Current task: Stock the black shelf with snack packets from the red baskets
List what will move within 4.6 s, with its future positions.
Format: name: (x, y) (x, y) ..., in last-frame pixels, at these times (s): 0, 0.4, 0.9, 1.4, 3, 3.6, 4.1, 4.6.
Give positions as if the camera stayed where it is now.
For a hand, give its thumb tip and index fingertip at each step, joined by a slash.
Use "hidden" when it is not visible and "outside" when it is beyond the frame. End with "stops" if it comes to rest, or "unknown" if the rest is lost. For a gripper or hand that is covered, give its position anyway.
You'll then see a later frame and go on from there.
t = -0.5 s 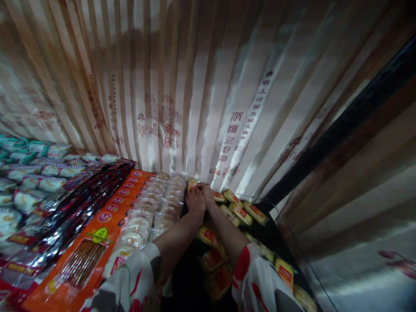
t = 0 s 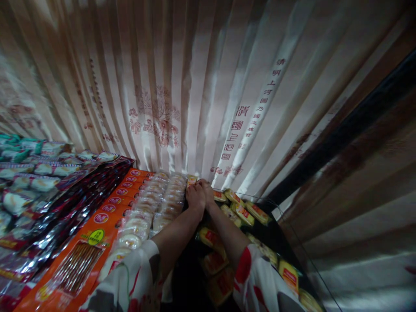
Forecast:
yellow snack packet with red label: (218, 196) (218, 196) (209, 193) (210, 193) (213, 196) (206, 184) (192, 187) (191, 186)

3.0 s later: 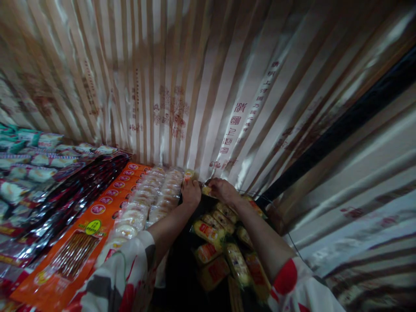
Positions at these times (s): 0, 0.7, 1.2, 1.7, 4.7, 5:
yellow snack packet with red label: (209, 191) (202, 179) (188, 182) (188, 181) (185, 187) (184, 193)
right hand: (211, 194)/(208, 189) (203, 176)/(205, 180) (190, 185)/(190, 184) (190, 185)/(187, 182) (198, 196)/(196, 192) (201, 223)/(200, 220)

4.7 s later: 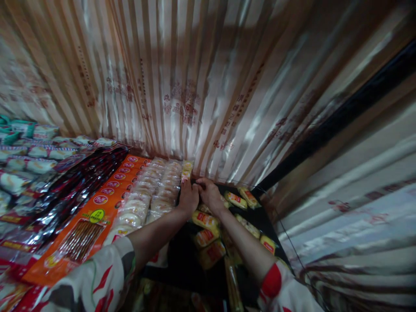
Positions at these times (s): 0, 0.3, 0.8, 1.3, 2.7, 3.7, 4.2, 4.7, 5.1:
yellow snack packet with red label: (204, 220) (203, 220) (203, 222) (198, 204) (185, 185) stops
yellow snack packet with red label: (205, 209) (205, 209) (205, 209) (205, 209) (205, 209) (208, 210) (206, 204) (192, 192) (187, 190)
left hand: (193, 186)/(192, 180) (193, 189)/(195, 183) (201, 222)/(201, 207) (195, 212)/(192, 208) (191, 208)/(188, 190) (202, 216)/(206, 199) (199, 213)/(201, 200) (193, 219)/(193, 197) (191, 206)/(187, 195)
right hand: (198, 186)/(195, 183) (200, 211)/(199, 208) (207, 227)/(199, 217) (204, 202)/(207, 190) (202, 197)/(200, 192) (207, 204)/(207, 199) (206, 195)/(208, 204) (189, 203)/(191, 204) (188, 197)/(191, 190)

